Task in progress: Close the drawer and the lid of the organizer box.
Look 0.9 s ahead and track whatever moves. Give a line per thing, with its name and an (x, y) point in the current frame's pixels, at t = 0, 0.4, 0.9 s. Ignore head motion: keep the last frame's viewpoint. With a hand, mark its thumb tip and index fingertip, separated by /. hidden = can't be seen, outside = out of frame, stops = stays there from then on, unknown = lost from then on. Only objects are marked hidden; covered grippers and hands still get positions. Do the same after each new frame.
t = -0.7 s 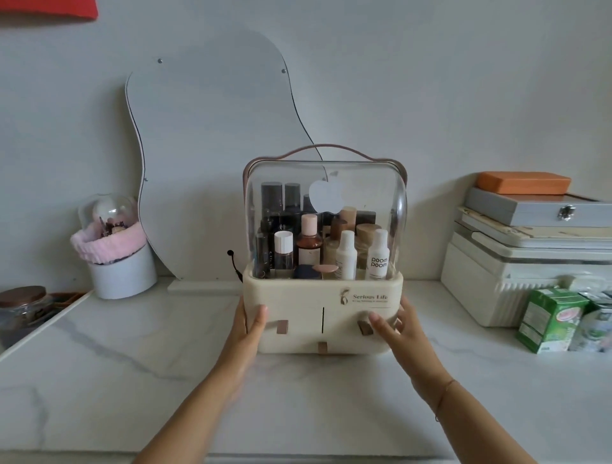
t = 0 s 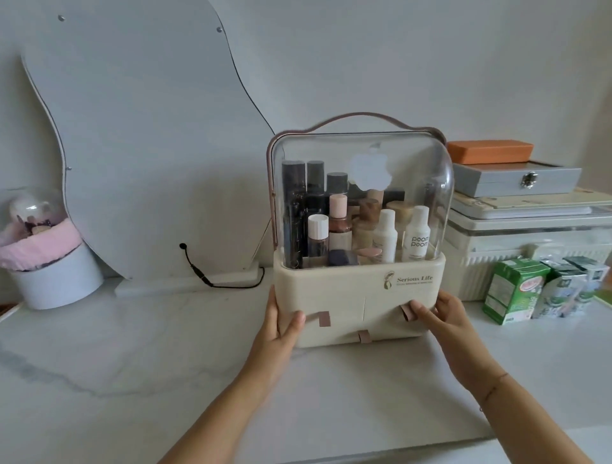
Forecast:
cream cosmetic organizer box with clear lid: (359, 239) (378, 224) (374, 217)
left hand: (305, 309)/(282, 279) (330, 285)/(312, 262) (329, 275)/(315, 258)
right hand: (408, 301)/(409, 290) (428, 275)/(429, 293) (426, 268)/(425, 283)

